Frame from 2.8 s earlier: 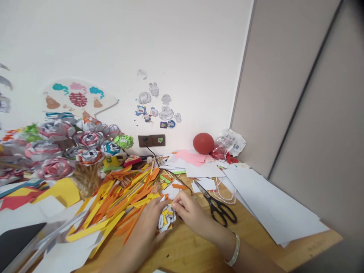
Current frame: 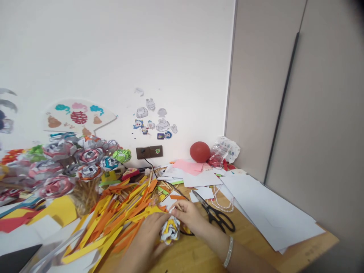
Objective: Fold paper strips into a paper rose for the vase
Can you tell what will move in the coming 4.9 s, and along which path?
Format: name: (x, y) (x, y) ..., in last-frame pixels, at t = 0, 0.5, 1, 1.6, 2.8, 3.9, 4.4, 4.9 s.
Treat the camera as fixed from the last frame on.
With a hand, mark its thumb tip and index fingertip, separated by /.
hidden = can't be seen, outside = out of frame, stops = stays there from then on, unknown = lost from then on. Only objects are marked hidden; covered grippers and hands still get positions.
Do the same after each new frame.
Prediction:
yellow and white paper rose: (170, 230) (170, 232) (171, 234) (171, 240) (173, 249) (174, 250) (170, 232) (167, 231)
thin wooden stick: (179, 207) (180, 207) (179, 208) (177, 214) (175, 222) (176, 226) (179, 212) (179, 210)
left hand: (166, 237)/(172, 216) (167, 240)/(173, 218) (167, 241)/(174, 223) (168, 223)/(171, 225) (171, 232)/(164, 235) (168, 237)/(166, 244) (169, 232)/(170, 217) (170, 242)/(168, 211)
right hand: (171, 211)/(173, 214) (171, 211)/(174, 215) (170, 213)/(174, 216) (167, 222)/(174, 220) (164, 233)/(169, 230) (172, 234)/(171, 234) (172, 217)/(175, 218) (169, 216)/(177, 219)

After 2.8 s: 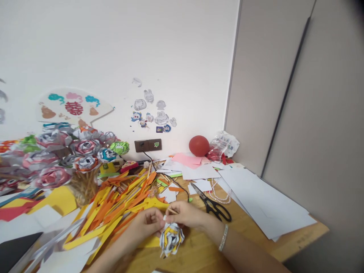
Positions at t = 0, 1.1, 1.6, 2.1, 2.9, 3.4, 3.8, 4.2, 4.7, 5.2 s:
yellow and white paper rose: (171, 237) (172, 238) (168, 222) (166, 221) (166, 224) (162, 222) (161, 223) (162, 224) stops
thin wooden stick: (173, 212) (174, 216) (177, 203) (178, 201) (176, 205) (177, 206) (175, 208) (175, 203) (174, 206) (174, 208)
left hand: (169, 222)/(162, 224) (167, 226)/(164, 232) (167, 222)/(168, 207) (168, 231)/(167, 202) (163, 227)/(169, 210) (160, 225)/(163, 211) (160, 225)/(163, 211) (162, 225)/(168, 210) stops
right hand: (162, 223)/(167, 219) (170, 223)/(169, 224) (170, 208)/(173, 209) (167, 207)/(175, 210) (171, 211)/(169, 214) (169, 211)/(163, 211) (167, 211)/(160, 213) (172, 207)/(166, 200) (168, 210)/(163, 213) (166, 213)/(166, 214)

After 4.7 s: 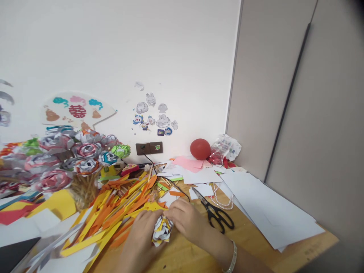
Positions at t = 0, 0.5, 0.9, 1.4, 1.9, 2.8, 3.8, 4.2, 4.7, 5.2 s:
yellow and white paper rose: (162, 231) (163, 231) (164, 234) (165, 233) (165, 232) (165, 230) (164, 227) (166, 215) (160, 228) (165, 239)
thin wooden stick: (175, 211) (175, 214) (174, 216) (175, 215) (175, 214) hidden hidden hidden (165, 214) (174, 214)
left hand: (161, 232)/(166, 216) (161, 231)/(168, 217) (164, 232)/(169, 218) (161, 233)/(169, 221) (163, 231)/(169, 217) (163, 228)/(167, 215) (150, 230)/(165, 209) (158, 220)/(162, 201) (160, 211)/(156, 217) (166, 224)/(165, 226)
right hand: (168, 216)/(163, 219) (167, 219)/(166, 220) (171, 217)/(167, 221) (167, 221)/(170, 223) (168, 218)/(168, 212) (171, 217)/(168, 219) (168, 212)/(167, 223) (172, 204)/(170, 211) (165, 217)/(164, 221) (163, 226)/(163, 222)

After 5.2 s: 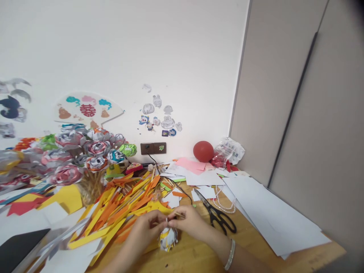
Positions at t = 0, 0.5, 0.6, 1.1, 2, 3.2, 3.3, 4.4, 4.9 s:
yellow and white paper rose: (168, 237) (168, 235) (169, 235) (171, 244) (171, 246) (163, 222) (163, 221) (165, 224) (166, 226)
thin wooden stick: (177, 214) (177, 215) (177, 215) (177, 219) (178, 222) (179, 217) (180, 213) (177, 209) (179, 212)
left hand: (169, 223)/(168, 225) (168, 221)/(166, 225) (169, 221)/(164, 226) (173, 229)/(166, 231) (173, 227)/(168, 232) (166, 229)/(169, 209) (167, 227)/(168, 210) (168, 228)/(170, 212) (168, 229)/(171, 214)
right hand: (166, 225)/(166, 221) (167, 223)/(168, 222) (166, 224)/(170, 222) (169, 230)/(173, 227) (171, 232)/(174, 230) (173, 218)/(164, 213) (172, 216)/(166, 210) (174, 210)/(173, 212) (172, 213)/(174, 216)

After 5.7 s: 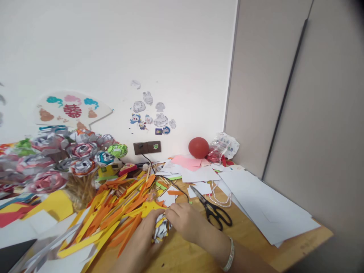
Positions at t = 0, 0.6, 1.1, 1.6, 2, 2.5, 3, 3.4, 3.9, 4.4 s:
right hand: (171, 217)/(169, 218) (171, 213)/(168, 215) (168, 210)/(167, 209) (166, 214)/(168, 223) (171, 209)/(167, 208) (167, 213)/(165, 214) (168, 218)/(166, 219) (169, 214)/(167, 215) stops

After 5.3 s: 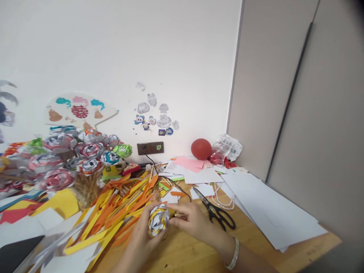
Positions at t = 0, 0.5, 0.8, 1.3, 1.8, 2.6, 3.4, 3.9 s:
yellow and white paper rose: (159, 219) (162, 221) (164, 221) (162, 218) (163, 215) (162, 212) (152, 207) (131, 196)
thin wooden stick: (179, 216) (179, 218) (181, 214) (180, 217) (180, 215) (177, 214) (179, 199) (179, 189)
left hand: (164, 223)/(160, 206) (167, 229)/(165, 208) (164, 233)/(167, 208) (165, 226)/(166, 206) (165, 228)/(164, 207) (162, 222)/(161, 201) (158, 212)/(154, 199) (124, 192)/(142, 190)
right hand: (169, 224)/(164, 206) (168, 225)/(164, 214) (169, 221)/(165, 213) (168, 227)/(162, 206) (168, 223)/(165, 199) (168, 217)/(164, 199) (178, 201)/(175, 198) (185, 202)/(177, 203)

